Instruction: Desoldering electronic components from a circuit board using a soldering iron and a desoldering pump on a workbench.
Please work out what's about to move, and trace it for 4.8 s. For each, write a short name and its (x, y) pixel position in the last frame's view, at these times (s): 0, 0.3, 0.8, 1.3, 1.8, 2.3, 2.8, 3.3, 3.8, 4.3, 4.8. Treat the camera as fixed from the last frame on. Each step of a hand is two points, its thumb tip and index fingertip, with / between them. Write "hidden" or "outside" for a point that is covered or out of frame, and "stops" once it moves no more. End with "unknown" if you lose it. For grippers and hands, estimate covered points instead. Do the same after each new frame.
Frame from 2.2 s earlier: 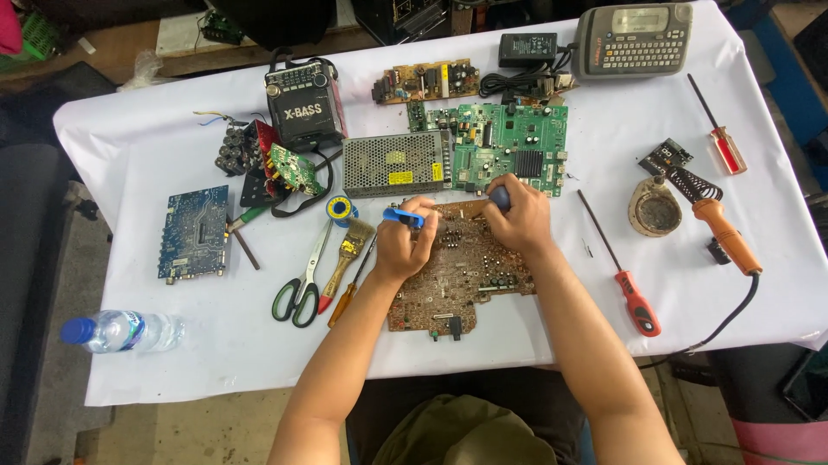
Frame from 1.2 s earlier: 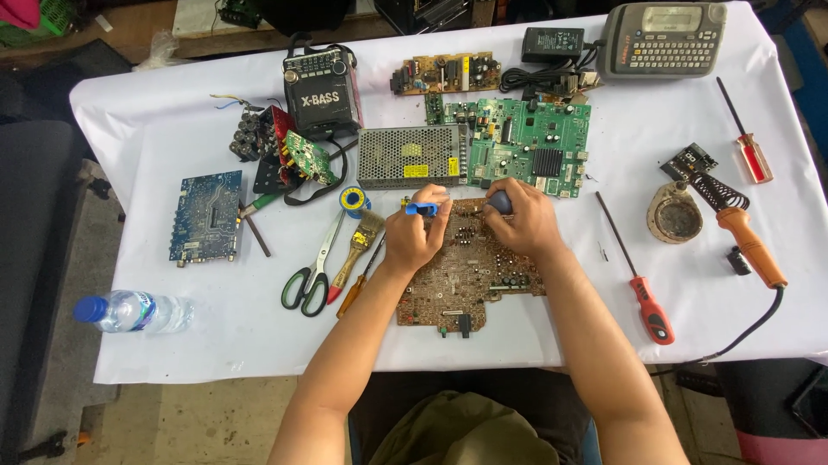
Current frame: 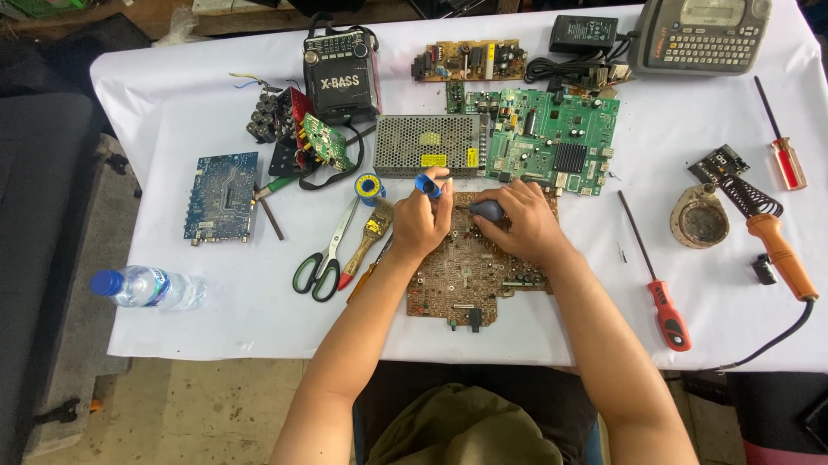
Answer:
blue desoldering pump: (428, 187) (417, 184) (409, 176) (411, 175) (415, 179) (416, 188) (422, 192) (418, 194) (431, 195) stops
left hand: (445, 187)/(446, 176) (439, 182)/(437, 171) (430, 180)/(428, 169) (432, 181)/(431, 171) (438, 183)/(435, 172) (437, 191)/(430, 170) (441, 192)/(437, 171) (436, 194)/(436, 174) (450, 203)/(453, 182) (450, 202)/(455, 190) (450, 202)/(453, 183)

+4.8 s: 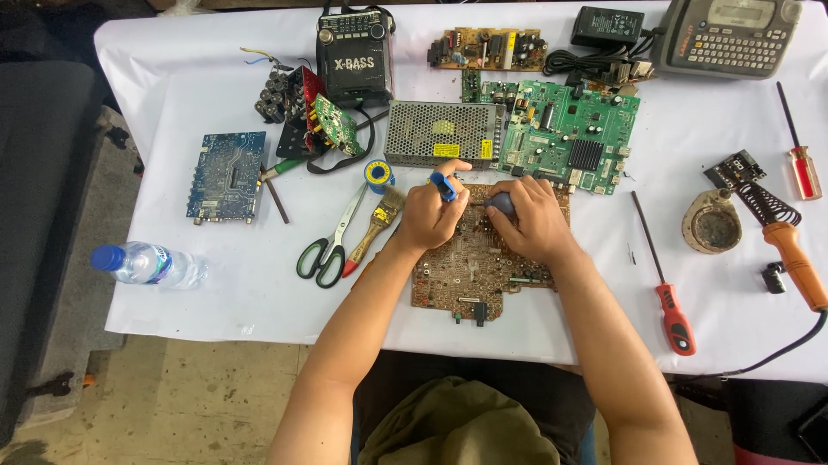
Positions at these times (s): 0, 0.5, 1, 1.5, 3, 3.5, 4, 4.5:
blue desoldering pump: (442, 186) (443, 185) (424, 178) (432, 174) (418, 175) stops
pointed tool with grey-blue handle: (499, 203) (501, 207) (489, 208) (483, 214) (485, 205) stops
left hand: (462, 193)/(467, 174) (462, 196)/(466, 175) (448, 187)/(451, 167) (449, 189)/(455, 168) (439, 180)/(438, 158) stops
right hand: (491, 211)/(495, 197) (489, 216)/(491, 201) (479, 215)/(482, 200) (473, 220)/(476, 205) (474, 214)/(479, 195) stops

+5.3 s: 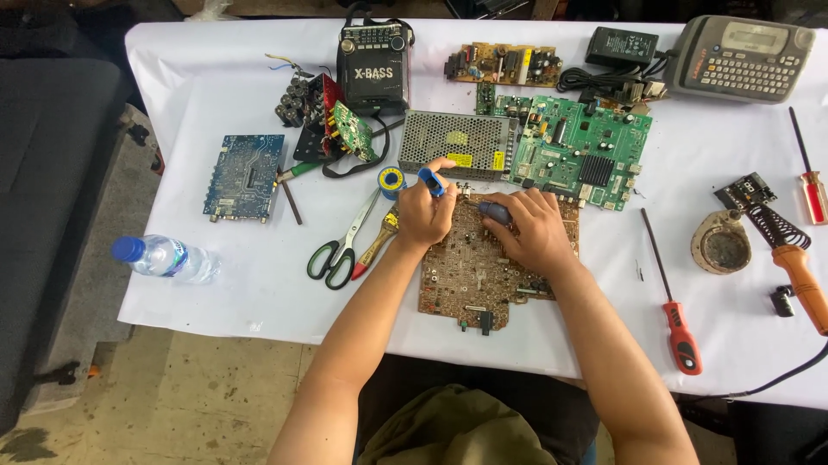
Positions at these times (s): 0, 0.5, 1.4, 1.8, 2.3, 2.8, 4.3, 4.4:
blue desoldering pump: (432, 182) (434, 181) (454, 196) stops
pointed tool with grey-blue handle: (493, 212) (490, 213) (515, 201) (515, 204) (527, 201) (532, 199) (542, 199) (542, 199)
left hand: (451, 189)/(453, 169) (452, 189)/(456, 170) (480, 196)/(481, 183) stops
right hand: (484, 221)/(489, 199) (481, 223)/(485, 201) (504, 207)/(514, 190) (503, 211)/(514, 193) (513, 204)/(525, 189) (518, 203)/(529, 189) (528, 202)/(539, 190) (528, 202)/(539, 190)

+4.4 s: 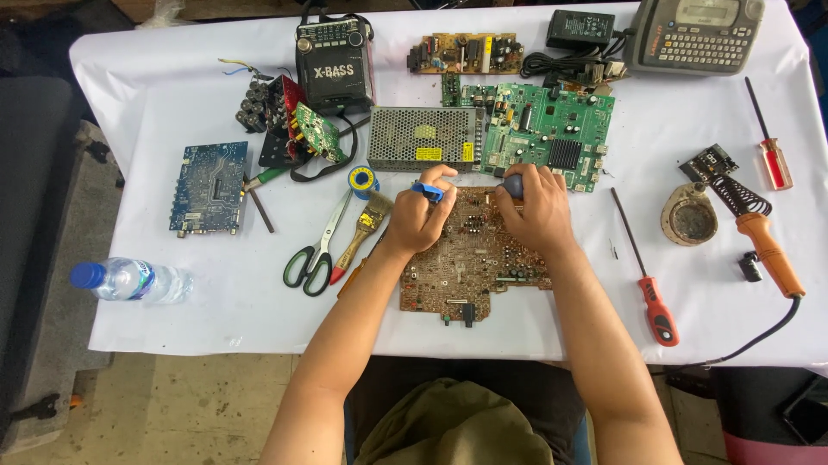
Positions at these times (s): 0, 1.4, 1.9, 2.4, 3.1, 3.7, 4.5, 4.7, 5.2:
right hand: (499, 191)/(509, 178) (498, 199)/(505, 186) (500, 202)/(507, 190) (505, 202)/(509, 190) (511, 206)/(515, 196) stops

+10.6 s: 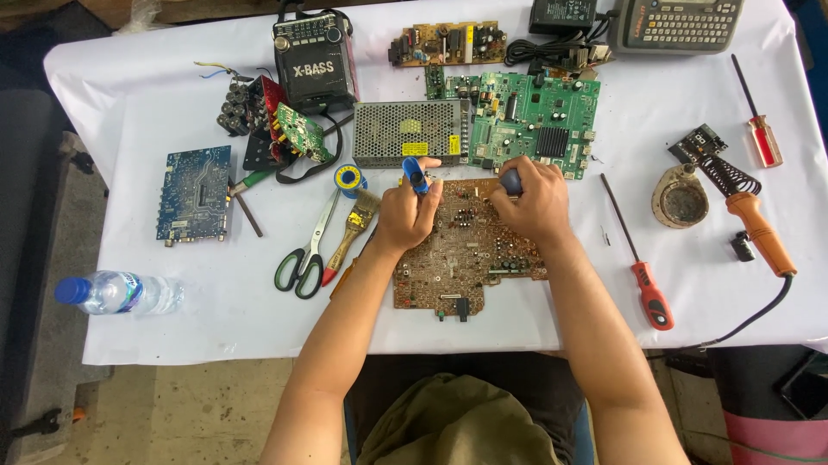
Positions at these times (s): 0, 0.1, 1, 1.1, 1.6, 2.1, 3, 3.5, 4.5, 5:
right hand: (498, 189)/(503, 177) (498, 188)/(503, 178) (498, 185)/(504, 173) (499, 185)/(505, 174) (498, 187)/(502, 176) (498, 185)/(503, 174) (494, 189)/(500, 176) (494, 192)/(498, 181) (487, 189)/(484, 172) (488, 189)/(486, 175)

